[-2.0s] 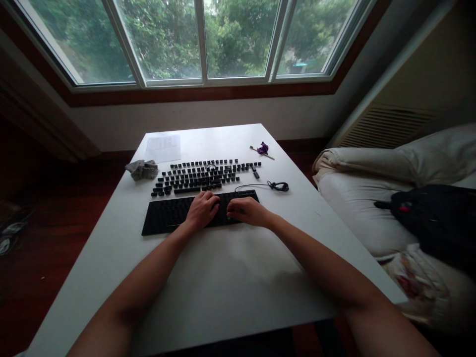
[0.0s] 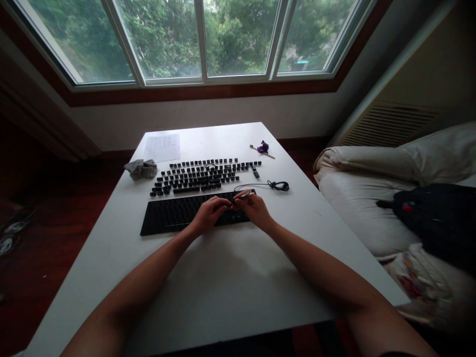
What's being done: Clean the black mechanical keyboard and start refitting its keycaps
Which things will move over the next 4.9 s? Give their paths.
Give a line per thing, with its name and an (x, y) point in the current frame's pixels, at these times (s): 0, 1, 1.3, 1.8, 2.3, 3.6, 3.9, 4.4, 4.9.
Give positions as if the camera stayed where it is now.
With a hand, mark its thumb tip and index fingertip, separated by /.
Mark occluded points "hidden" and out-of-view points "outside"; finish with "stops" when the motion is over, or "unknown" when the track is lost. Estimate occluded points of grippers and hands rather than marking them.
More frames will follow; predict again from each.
wire keycap puller: (238, 199) (245, 198) (247, 198) (248, 197) (248, 197) (231, 211) (236, 209) (240, 194) (240, 192)
black keycap: (229, 205) (221, 191) (228, 182) (228, 183) (227, 183) hidden hidden hidden hidden
black keycap: hidden hidden hidden hidden hidden hidden (231, 214) (233, 198) (229, 198)
left hand: (227, 208)/(230, 205) (220, 194)/(222, 190) (228, 186)/(228, 184) (227, 186)/(228, 185) (228, 186)/(229, 183) (220, 201)/(222, 195) (219, 200)/(220, 194) (219, 197)/(220, 194) (226, 203)/(231, 195)
right hand: (236, 202)/(236, 199) (242, 201)/(242, 199) (244, 202)/(244, 200) (244, 202)/(244, 200) (246, 202)/(245, 200) (233, 216)/(229, 216) (237, 213)/(235, 212) (243, 194)/(239, 192) (240, 195)/(238, 192)

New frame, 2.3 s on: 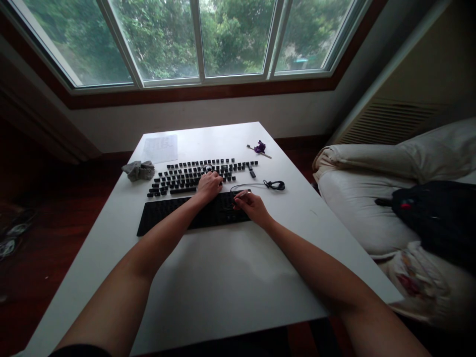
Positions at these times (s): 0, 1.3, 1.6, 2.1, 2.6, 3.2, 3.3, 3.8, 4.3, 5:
wire keycap puller: (239, 196) (222, 210) (227, 209) (232, 193) stops
black keycap: hidden hidden (223, 214) (224, 197) (221, 197) (223, 197) (223, 197) (224, 198) (224, 200) (220, 199)
left hand: (222, 186)/(223, 183) (214, 201)/(216, 195) (212, 200)/(213, 194) (212, 197)/(213, 194) (218, 202)/(223, 194) (220, 199)/(226, 198) (220, 199)/(227, 198) (222, 200)/(228, 196) (222, 202)/(227, 199) (217, 198)/(222, 195)
right hand: (236, 201)/(236, 199) (224, 215)/(220, 215) (228, 212)/(227, 212) (234, 194)/(231, 192) stops

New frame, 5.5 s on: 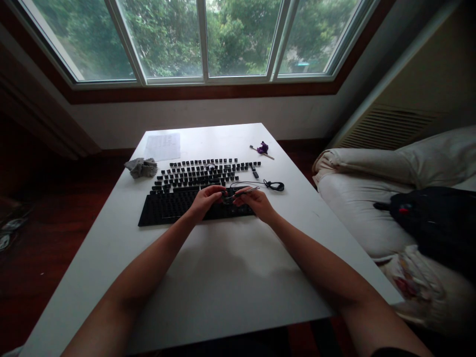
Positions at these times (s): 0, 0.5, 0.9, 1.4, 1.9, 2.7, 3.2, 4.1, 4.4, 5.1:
wire keycap puller: (237, 194) (239, 194) (243, 195) (247, 200) (247, 200) (245, 200) (241, 195) (238, 204) (246, 201) (252, 186)
black keycap: (225, 193) (226, 195) (225, 183) (232, 180) (231, 182) (231, 182) hidden hidden hidden hidden
black keycap: hidden hidden hidden hidden hidden hidden hidden hidden (241, 210) (237, 192)
left hand: (223, 194)/(226, 190) (225, 198)/(227, 191) (221, 187)/(226, 182) (230, 184)/(236, 180) (230, 185)/(237, 181) (230, 184)/(236, 181) (234, 200)/(238, 193) (234, 199)/(234, 191) (233, 199)/(233, 191) (237, 199)/(241, 194)
right hand: (241, 196)/(237, 193) (244, 193)/(240, 191) (243, 198)/(242, 198) (247, 202)/(246, 203) (247, 201)/(247, 202) (247, 201)/(246, 202) (241, 200)/(239, 198) (239, 211)/(240, 211) (246, 200)/(246, 203) (254, 184)/(253, 187)

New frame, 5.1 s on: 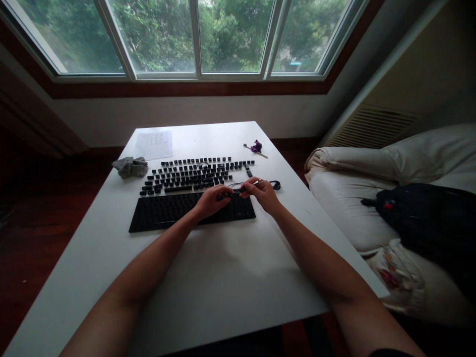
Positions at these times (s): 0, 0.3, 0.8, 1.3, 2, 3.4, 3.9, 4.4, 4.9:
wire keycap puller: (244, 186) (242, 187) (239, 188) (241, 186) (241, 192) (244, 192) (249, 187) (250, 192) (246, 196)
black keycap: (229, 192) (228, 193) (225, 189) (224, 186) (223, 182) (230, 179) hidden hidden hidden
left hand: (229, 200)/(234, 194) (230, 197)/(232, 191) (228, 193)/(229, 188) (224, 189)/(229, 185) (221, 186)/(224, 181) (230, 182)/(231, 179) (233, 204)/(236, 198) (238, 220)/(238, 214) (238, 219)/(237, 213)

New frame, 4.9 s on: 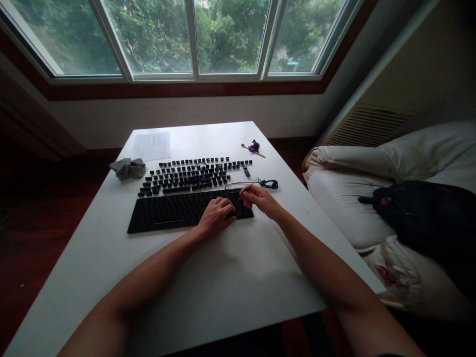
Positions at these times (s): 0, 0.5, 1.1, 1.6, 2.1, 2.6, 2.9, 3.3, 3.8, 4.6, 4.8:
wire keycap puller: (243, 195) (243, 198) (242, 200) (241, 201) (241, 204) (240, 211) (241, 208) (241, 206) (246, 192) (248, 205) (248, 204)
black keycap: hidden hidden hidden hidden hidden hidden (238, 215) (235, 211) (227, 194) (236, 180) (236, 180)
left hand: (235, 218)/(235, 213) (235, 218)/(236, 213) (235, 218)/(236, 213) (235, 217)/(235, 213) (237, 218)/(237, 214) (236, 217)/(236, 214) (236, 219)/(236, 213) (235, 214)/(234, 210) (228, 198)/(227, 194) (237, 181)/(238, 178) (236, 181)/(238, 179)
right hand: (244, 193)/(242, 194) (243, 196)/(242, 196) (244, 193)/(242, 196) (241, 193)/(241, 199) (241, 200)/(240, 205) (242, 219)/(239, 217) (242, 214)/(240, 212) (243, 206)/(244, 206) (251, 195)/(251, 195) (247, 207)/(246, 206) (247, 207)/(246, 206)

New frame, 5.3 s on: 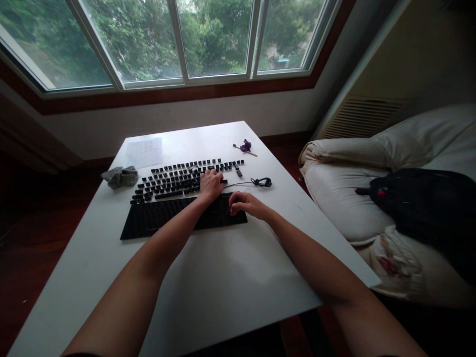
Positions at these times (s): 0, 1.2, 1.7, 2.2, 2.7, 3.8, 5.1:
wire keycap puller: (233, 205) (238, 188) (244, 179) (236, 189) (234, 202) (234, 205) (233, 200)
left hand: (223, 184)/(223, 181) (230, 218)/(232, 206) (229, 218)/(231, 206) (229, 219)/(231, 207) (228, 219)/(231, 208) (226, 218)/(230, 207) (223, 211)/(225, 206)
right hand: (231, 207)/(231, 205) (241, 189)/(237, 182) (240, 185)/(242, 186) (235, 194)/(238, 196) (233, 207)/(236, 208) (235, 210)/(233, 208) (234, 190)/(232, 198)

